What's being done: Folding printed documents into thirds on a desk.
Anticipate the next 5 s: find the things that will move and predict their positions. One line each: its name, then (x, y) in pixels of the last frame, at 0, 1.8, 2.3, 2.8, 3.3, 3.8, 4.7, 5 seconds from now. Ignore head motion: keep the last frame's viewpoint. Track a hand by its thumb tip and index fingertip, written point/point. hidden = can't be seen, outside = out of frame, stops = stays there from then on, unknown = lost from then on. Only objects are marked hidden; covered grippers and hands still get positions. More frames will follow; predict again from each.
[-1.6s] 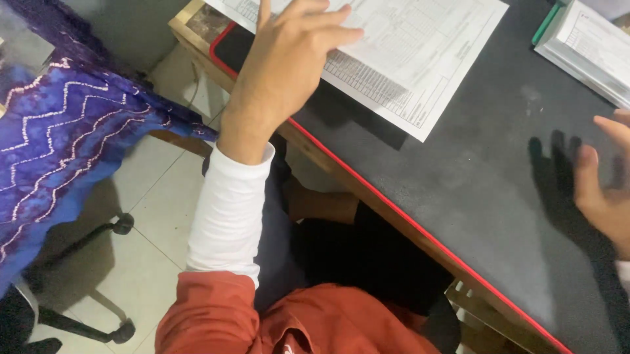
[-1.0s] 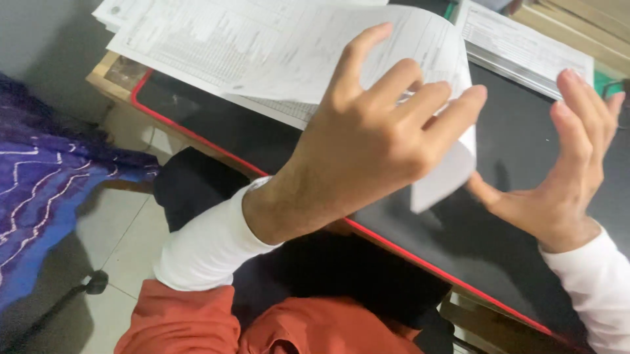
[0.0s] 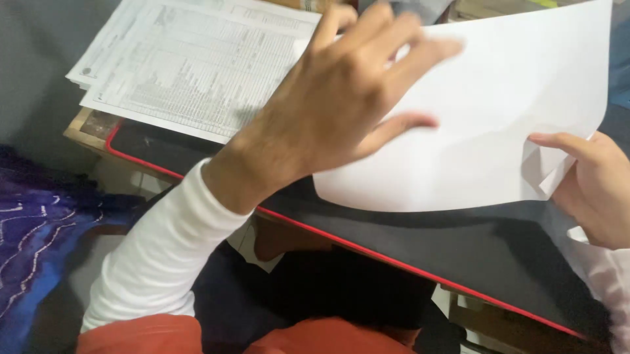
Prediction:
printed white form sheet: (463, 113) hidden hidden (420, 216) (408, 235) (418, 253) (383, 304) (371, 303)
left hand: (417, 164)/(439, 86) (268, 153)/(253, 96) (394, 293)/(405, 208) (401, 290)/(403, 289) (285, 263)/(272, 252) (293, 280)/(282, 258) outside/(319, 310) (327, 341)/(317, 303)

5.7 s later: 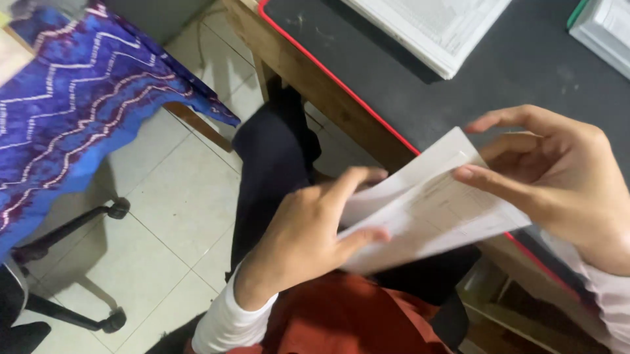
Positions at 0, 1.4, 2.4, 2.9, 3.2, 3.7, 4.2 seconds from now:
printed white form sheet: (433, 211) (429, 191) (421, 227) (351, 227) (399, 218) (273, 206) (229, 311)
left hand: (391, 242)/(373, 186) (357, 189)/(366, 151) (363, 216)/(347, 172) (342, 208)/(349, 176) (342, 217)/(347, 213) (178, 206)/(190, 177) (148, 292)/(162, 253)
right hand: (457, 176)/(468, 140) (503, 165)/(478, 139) (479, 183)/(478, 119) (515, 224)/(430, 215) (436, 237)/(429, 222) (425, 220)/(407, 198) (390, 256)/(367, 229)

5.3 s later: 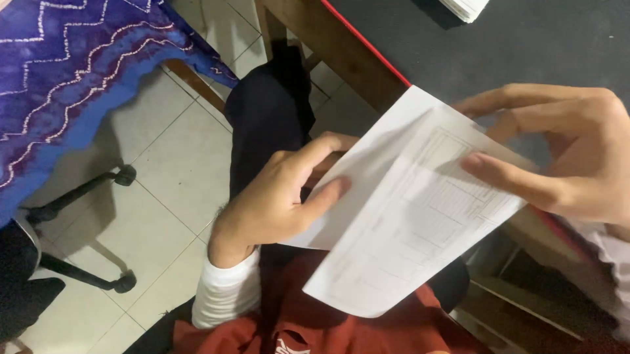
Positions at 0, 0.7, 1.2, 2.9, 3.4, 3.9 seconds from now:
printed white form sheet: (413, 202) (416, 189) (408, 183) (425, 137) (427, 134) (569, 106)
left hand: (350, 183)/(363, 150) (389, 172)/(411, 138) (398, 158)/(427, 131) (353, 145)/(357, 115) (361, 142)/(363, 105) (523, 40)/(554, 11)
right hand: (461, 163)/(474, 165) (435, 161)/(435, 166) (435, 160)/(436, 157) unknown

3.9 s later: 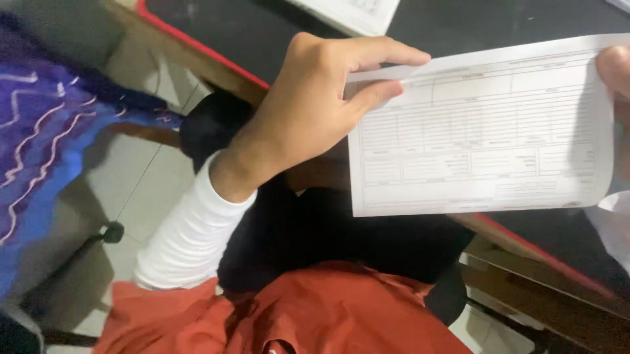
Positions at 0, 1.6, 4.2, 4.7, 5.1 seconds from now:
printed white form sheet: (482, 133) (565, 26) (529, 17) (537, 9) (529, 57)
left hand: (406, 89)/(424, 59) outside (494, 28)/outside (486, 19)/outside (464, 78)/(505, 29)

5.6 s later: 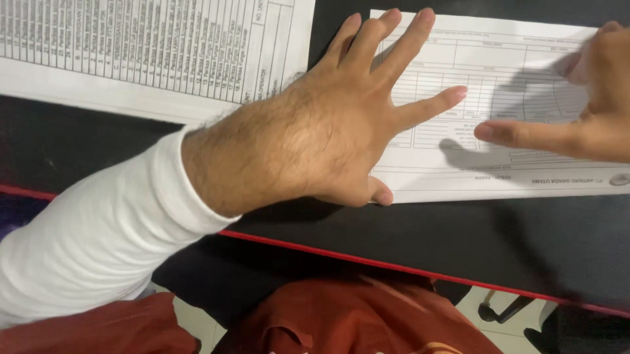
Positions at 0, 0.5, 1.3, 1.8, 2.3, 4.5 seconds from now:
printed white form sheet: (497, 108) (495, 108) (483, 104) (491, 108) (499, 109) (485, 86)
left hand: (386, 209)/(464, 92) (385, 212)/(463, 87) (382, 218)/(438, 108) (374, 213)/(390, 91) (368, 210)/(466, 80) (424, 161)/(446, 42)
right hand: (478, 135)/(597, 109) (413, 143)/(559, 135) (390, 194)/(451, 166) (391, 199)/(461, 157) (482, 205)/(548, 166) (559, 213)/(547, 149)

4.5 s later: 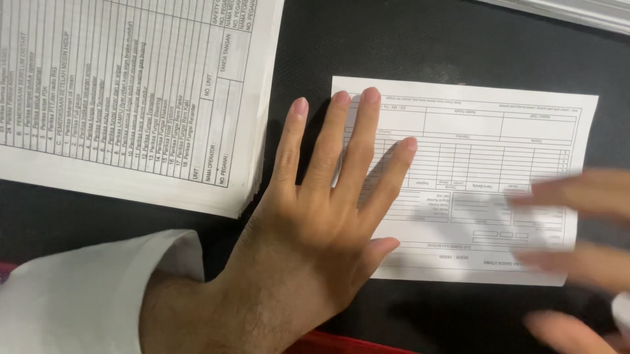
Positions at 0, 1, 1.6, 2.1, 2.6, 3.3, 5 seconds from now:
left hand: (396, 246)/(411, 138) (409, 250)/(430, 140) (403, 253)/(428, 139) (401, 252)/(423, 141) (397, 259)/(420, 143) (395, 262)/(419, 143) (343, 291)/(425, 188)
right hand: (537, 323)/(523, 253) (450, 261)/(468, 145) (440, 263)/(463, 146) (447, 262)/(464, 148) (487, 225)/(465, 167) (473, 239)/(472, 155) (405, 274)/(485, 157)

